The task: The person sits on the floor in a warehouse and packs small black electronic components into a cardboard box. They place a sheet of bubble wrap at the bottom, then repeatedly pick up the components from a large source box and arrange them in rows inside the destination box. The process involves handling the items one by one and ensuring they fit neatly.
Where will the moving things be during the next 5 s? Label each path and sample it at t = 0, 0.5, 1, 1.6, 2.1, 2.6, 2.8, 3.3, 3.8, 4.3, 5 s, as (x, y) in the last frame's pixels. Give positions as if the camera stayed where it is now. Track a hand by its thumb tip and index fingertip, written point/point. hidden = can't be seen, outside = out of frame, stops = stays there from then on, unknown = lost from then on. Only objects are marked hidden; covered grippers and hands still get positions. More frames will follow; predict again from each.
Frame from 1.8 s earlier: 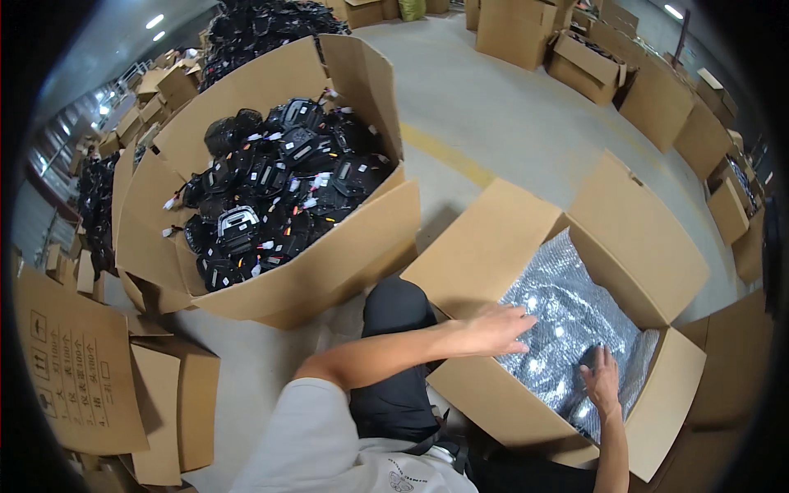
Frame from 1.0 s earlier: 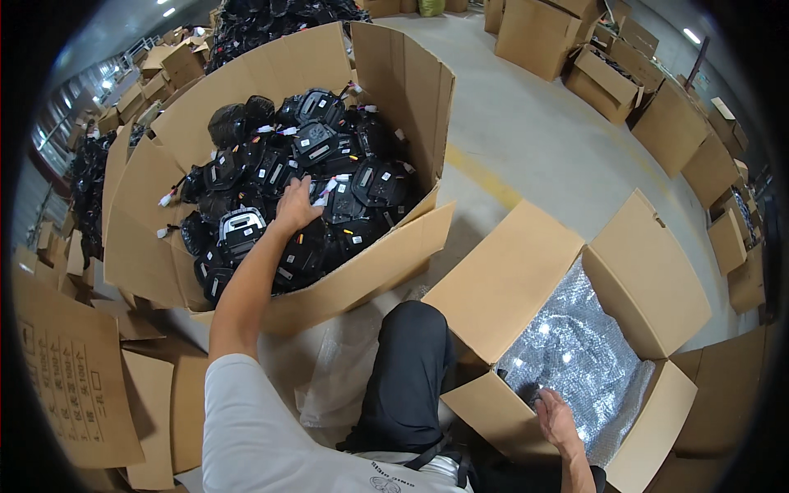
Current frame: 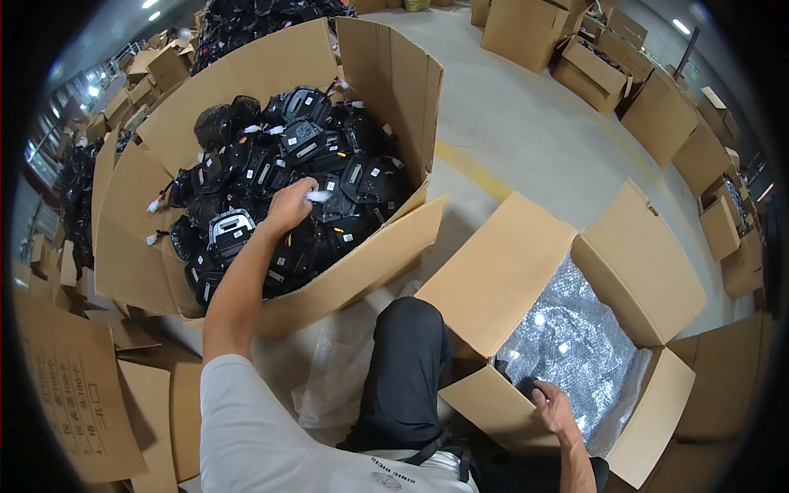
black wrapped component with wire: hidden hidden (477, 111) (656, 330) (557, 280) (568, 279) stops
black wrapped component with wire: hidden hidden (405, 226) (553, 375) (559, 323) (574, 305) (588, 326) (638, 285) (595, 309) stops
black wrapped component with wire: hidden hidden (368, 292) (534, 394) (540, 344) (548, 328) (554, 342) (557, 345) (578, 329) (570, 332) (610, 336)
black wrapped component with wire: hidden hidden hidden (631, 348) (601, 282) (603, 279) (604, 278) (573, 296) (606, 291) (574, 316) (602, 321)
left hand: (307, 200)/(311, 186) (269, 166)/(270, 166) (364, 27)/(401, 43) (602, 282)/(603, 276) (561, 226)/(564, 232) (577, 250)/(572, 241) (596, 306)/(600, 280) (587, 299)/(573, 254) (574, 246)/(576, 246) (548, 229)/(557, 237) (587, 261)/(585, 272)
right hand: (537, 392)/(538, 385) (538, 395)/(536, 393) (520, 354)/(516, 326) (668, 343)/(657, 330) (568, 279)/(568, 292) (610, 315)/(570, 318) (601, 321)/(585, 316) (648, 303)/(645, 293) (596, 308)/(596, 318) (550, 349)/(584, 322) (630, 314)/(620, 318)

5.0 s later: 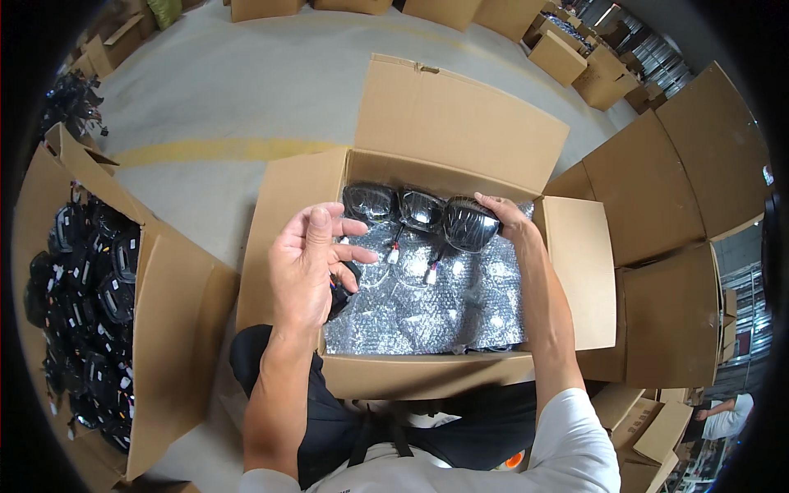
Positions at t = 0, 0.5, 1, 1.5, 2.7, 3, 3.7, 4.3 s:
black wrapped component with wire: (341, 291) (362, 275) (409, 247) (526, 223) (509, 226) stops
black wrapped component with wire: hidden hidden hidden hidden hidden hidden (114, 284) (194, 327)
left hand: (314, 202)/(337, 208) (270, 204)/(310, 200) (328, 234)/(374, 234) (364, 241)/(404, 238) (110, 292)/(101, 297) (140, 255)/(125, 262) (101, 280)/(102, 274) (140, 306)/(154, 293)
right hand: (478, 189)/(471, 198) (461, 212)/(480, 200) (433, 262)/(391, 244) (529, 212)/(533, 212) (427, 307)/(422, 277) (413, 341)/(409, 317) (364, 327)/(356, 300) (224, 353)/(176, 335)

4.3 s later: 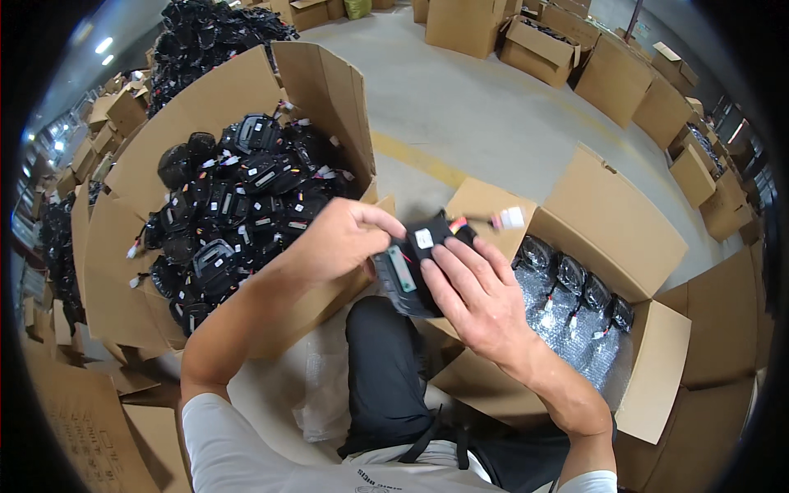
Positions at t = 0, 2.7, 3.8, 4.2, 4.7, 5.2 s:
black wrapped component with wire: (419, 269) (520, 296) stops
black wrapped component with wire: hidden (303, 244) (603, 337) (578, 332) stops
black wrapped component with wire: hidden hidden hidden (248, 197) (555, 298) (616, 359)
left hand: (380, 228)/(393, 226) (276, 230)/(289, 225) (208, 252)/(205, 234) (211, 195)/(219, 185) (533, 289)/(540, 269) (282, 182)/(281, 173)
right hand: (453, 294)/(436, 261) (568, 326)/(582, 319) (608, 326)/(607, 327) (585, 332)/(587, 343) (584, 326)/(574, 313) (622, 356)/(625, 358)

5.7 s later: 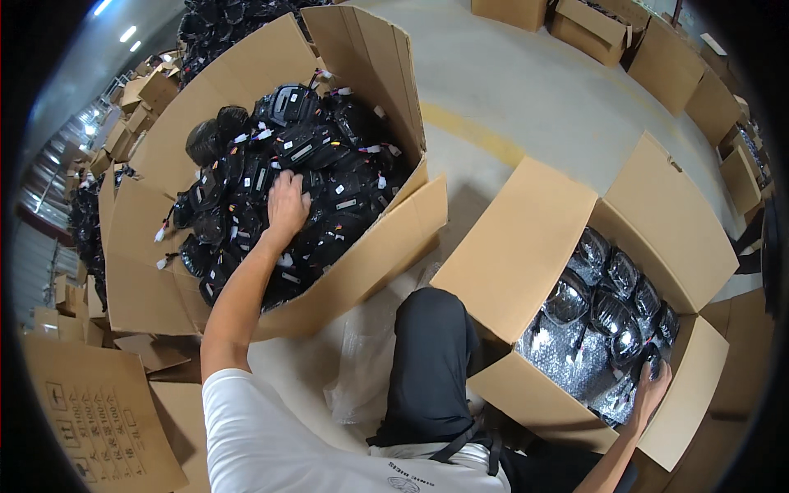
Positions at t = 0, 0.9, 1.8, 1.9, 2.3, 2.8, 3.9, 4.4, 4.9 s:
black wrapped component with wire: hidden (324, 111) (593, 348) (608, 347) (585, 362) (536, 334) (546, 341) stops
black wrapped component with wire: hidden hidden hidden hidden (464, 297) (489, 304) (578, 365) stops
left hand: (307, 199)/(299, 178) (296, 133)/(303, 116) (560, 386)/(558, 370) (566, 384)/(564, 366) (466, 299)/(463, 274) (480, 305)/(477, 269) (530, 350)/(541, 328) (278, 283)/(272, 260) (268, 291)/(259, 284)
right hand: (649, 365)/(664, 361) (629, 359)/(641, 346) (610, 390)/(611, 345) (639, 392)/(636, 345) (593, 352)/(608, 332) (543, 341)/(563, 327) (586, 374)/(584, 385) (589, 372)/(585, 386) (591, 371)/(591, 386)

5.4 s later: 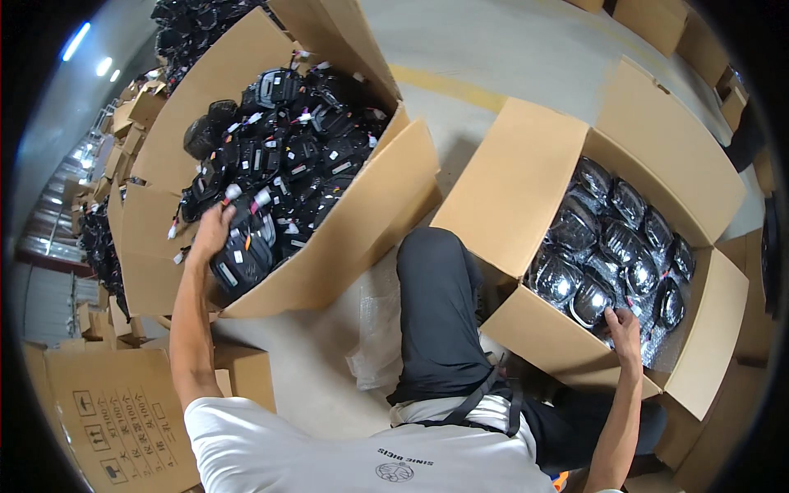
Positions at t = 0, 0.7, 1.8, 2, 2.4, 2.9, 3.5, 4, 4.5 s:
black wrapped component with wire: (242, 261) (496, 304) (636, 342) (649, 345) (628, 312) (625, 322) stops
black wrapped component with wire: (253, 226) (551, 221) (651, 315) (685, 325) (646, 345) (653, 347) stops
bubble wrap sheet: (376, 327) (376, 327) (376, 327) (376, 327) (376, 327) (376, 327) (393, 309) (328, 314) (446, 436)
left hand: (235, 209)/(231, 213) (517, 175)/(519, 197) (647, 259)/(646, 266) (673, 285)/(677, 285) (623, 355)/(632, 341) (584, 399)/(589, 391) (386, 311)/(378, 305) (303, 338)/(280, 330) (153, 325)/(122, 231)
right hand: (608, 309)/(610, 322) (532, 322)/(539, 299) (650, 344)/(676, 305) (704, 320)/(695, 312) (657, 331)/(665, 326) (625, 353)/(626, 350) (628, 334)/(631, 353) (478, 347)/(478, 231) (574, 482)/(498, 411)

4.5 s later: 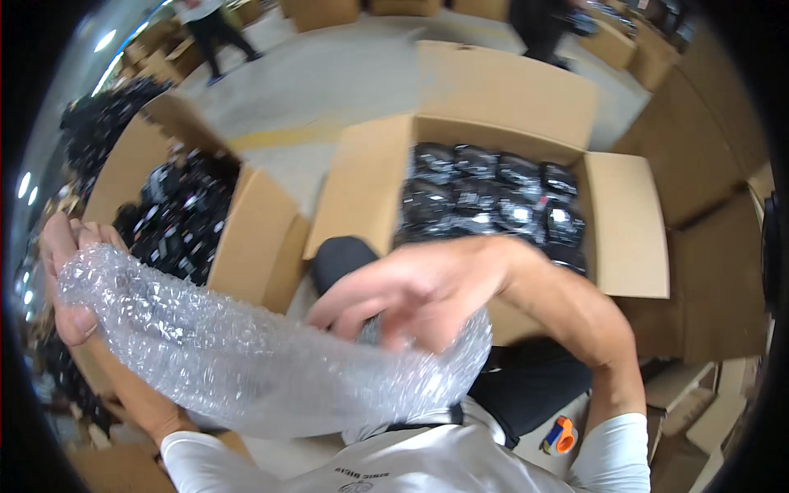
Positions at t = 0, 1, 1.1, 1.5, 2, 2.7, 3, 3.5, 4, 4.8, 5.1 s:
bubble wrap sheet: (271, 357) (530, 165) (525, 183) (520, 206) (514, 130) (490, 194) (486, 208) stops
bunch of black wrapped components: hidden hidden hidden hidden hidden (162, 182) (162, 182) (162, 182) (171, 171) (148, 203) (123, 201)
left hand: (97, 298)/(82, 259) (426, 144)/(427, 140) (423, 171)/(425, 168) (419, 202)/(426, 194) (403, 143)/(409, 139) (430, 244)/(429, 228) (299, 185)/(296, 181) (200, 203)/(178, 181) (199, 181)/(198, 155) (140, 199)/(136, 188) (94, 173)/(103, 161)
right hand: (421, 382)/(324, 340) (596, 218)/(596, 218) (581, 236)/(580, 235) (585, 249)/(583, 249) (607, 213)/(603, 207) (581, 277)/(582, 266) (481, 287)/(483, 258) (441, 293)/(436, 273) (441, 297)/(441, 278) (438, 298)/(449, 285) (416, 272)/(427, 259)

